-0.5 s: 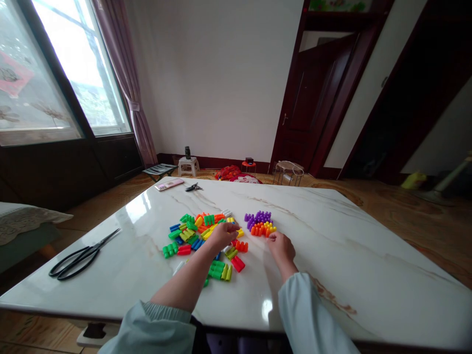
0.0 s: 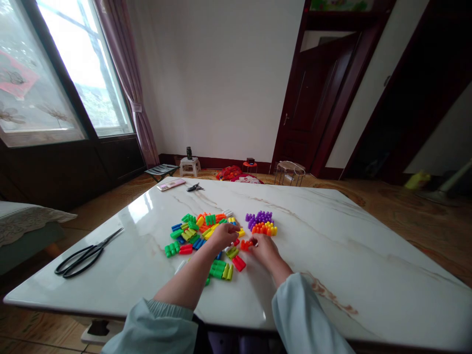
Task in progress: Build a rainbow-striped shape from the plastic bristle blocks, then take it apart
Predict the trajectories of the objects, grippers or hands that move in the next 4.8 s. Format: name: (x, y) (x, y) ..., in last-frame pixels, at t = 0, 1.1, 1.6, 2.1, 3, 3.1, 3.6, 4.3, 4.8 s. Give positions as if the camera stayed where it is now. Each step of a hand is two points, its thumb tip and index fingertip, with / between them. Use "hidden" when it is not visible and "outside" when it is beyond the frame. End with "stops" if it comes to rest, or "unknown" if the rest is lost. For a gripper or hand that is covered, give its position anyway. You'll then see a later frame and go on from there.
orange block: (247, 245) (256, 238) (257, 234) stops
red block: (239, 264) (239, 264) (237, 261) (241, 254) (239, 255) stops
orange block: hidden hidden hidden hidden hidden hidden hidden (210, 211) (223, 219)
left hand: (240, 238)/(242, 231) (227, 232)/(231, 228) (231, 247)/(239, 245) (216, 224)/(218, 214) (203, 220)/(208, 208) (205, 220)/(210, 210) (207, 221)/(210, 215) (209, 213)/(210, 209) (226, 219)/(226, 223)
right hand: (252, 246)/(249, 244) (254, 244)/(254, 241) (238, 268)/(239, 254) (240, 260)/(242, 254) (240, 259)/(241, 255) (240, 259)/(241, 256) (238, 258)/(240, 255) (238, 258)/(240, 254) (238, 235)/(239, 223)

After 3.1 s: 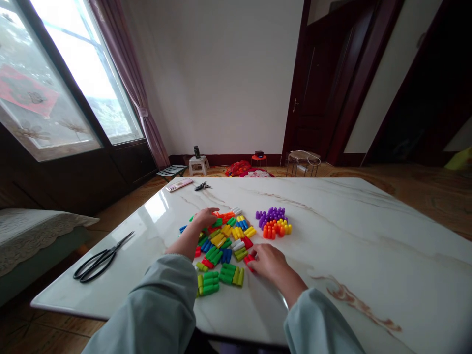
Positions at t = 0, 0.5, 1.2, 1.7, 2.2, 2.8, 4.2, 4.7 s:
red block: (249, 261) (249, 261) (248, 262) (238, 280) stops
orange block: hidden hidden (218, 210) (229, 220) (250, 238) (278, 228) (281, 236) (277, 235)
yellow block: hidden hidden hidden (230, 227) (242, 246) (229, 236) hidden hidden
orange block: hidden hidden hidden (227, 237) (236, 256) (229, 245) (235, 244) (235, 244)
left hand: (213, 220)/(218, 210) (215, 221)/(218, 215) (217, 213)/(218, 209) (232, 220)/(232, 224) (246, 230)/(248, 238) (225, 223)/(235, 225) (239, 236)/(238, 227) (239, 236)/(239, 229)
right hand: (251, 262)/(252, 258) (249, 261)/(252, 257) (249, 262)/(251, 257) (247, 238)/(247, 224) (251, 237)/(243, 228) (285, 229)/(282, 221) (286, 239)/(286, 237) (278, 247)/(278, 240)

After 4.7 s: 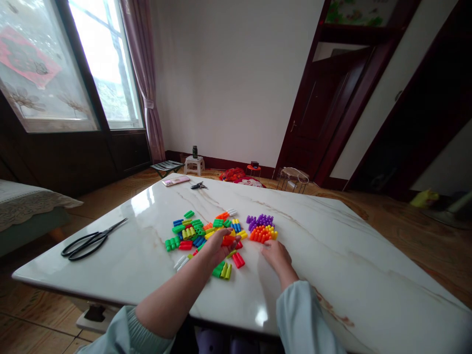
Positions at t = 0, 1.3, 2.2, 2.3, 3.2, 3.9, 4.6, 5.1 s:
yellow block: hidden hidden (239, 259) (249, 255) (278, 238) stops
orange block: (227, 241) hidden (227, 235) (227, 236) (228, 228) (236, 229) (243, 244) (249, 242)
left hand: (232, 233)/(232, 228) (253, 238)/(250, 249) (230, 229)/(229, 222) (230, 231)/(229, 223) (234, 224)/(233, 223) (240, 228)/(238, 224) (236, 242)/(240, 236) (209, 239)/(211, 228)
right hand: (264, 249)/(264, 244) (241, 251)/(240, 245) (240, 263)/(240, 260) (247, 257)/(247, 254) (280, 240)/(280, 236) (252, 227)/(251, 227) (245, 246)/(243, 242) (248, 245)/(247, 241)

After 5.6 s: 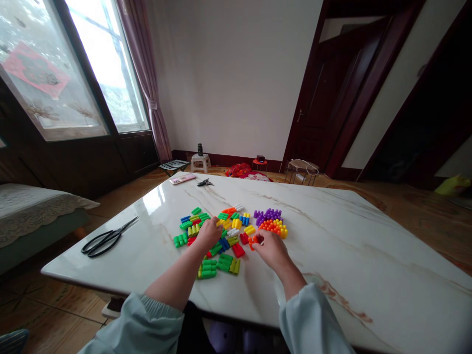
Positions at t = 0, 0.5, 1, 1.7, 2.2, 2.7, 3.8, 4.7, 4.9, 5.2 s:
orange block: (254, 241) (246, 234) (245, 245) stops
yellow block: (220, 224) (228, 220) (241, 222) (271, 228) (262, 237) stops
orange block: (229, 211) (229, 211) (229, 211) (229, 211) (229, 211) (229, 211) (229, 211) (233, 209) (233, 208) (231, 200)
left hand: (221, 226)/(221, 221) (232, 219)/(232, 220) (245, 226)/(238, 222) (253, 269)/(250, 271) (249, 269)/(252, 265) (249, 267)/(251, 262) (250, 253)/(250, 252) (232, 219)/(235, 209) (231, 218)/(234, 209) (230, 205)/(235, 202)
right hand: (256, 245)/(254, 244) (251, 237)/(247, 229) (244, 228)/(246, 225) (274, 233)/(274, 229) (270, 240)/(268, 238) unknown

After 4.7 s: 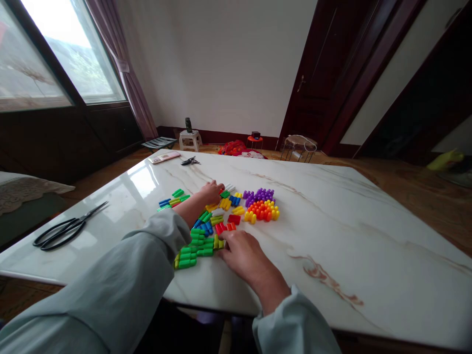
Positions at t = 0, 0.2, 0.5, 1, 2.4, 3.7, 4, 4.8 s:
yellow block: (274, 214) (274, 214) (274, 214) (274, 214) (275, 213) (269, 228) (264, 222) (262, 228)
orange block: (220, 190) (219, 189) (217, 180) (234, 220) hidden hidden hidden hidden
left hand: (219, 200)/(224, 189) (218, 199)/(222, 190) (216, 185)/(222, 182) (236, 212)/(232, 212) (229, 204)/(227, 206) stops
right hand: (223, 250)/(221, 245) (220, 252)/(219, 246) (224, 247)/(223, 243) (243, 207)/(237, 213) (281, 217)/(274, 203) (273, 232)/(270, 223) (271, 226)/(267, 220) (262, 225)/(260, 226)

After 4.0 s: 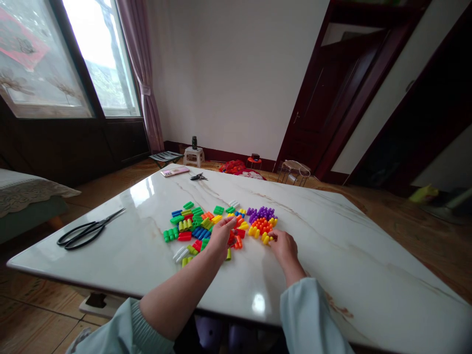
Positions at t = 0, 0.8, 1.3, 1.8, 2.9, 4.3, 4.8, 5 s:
yellow block: (272, 222) (272, 222) (272, 222) (272, 222) (273, 240) (274, 226) stops
right hand: (273, 242)/(269, 236) (265, 240)/(263, 241) (272, 241)/(268, 236) (268, 234)/(268, 233) (276, 244)/(274, 237) (279, 228)/(277, 222) (281, 230)/(271, 223) (279, 228)/(275, 225)

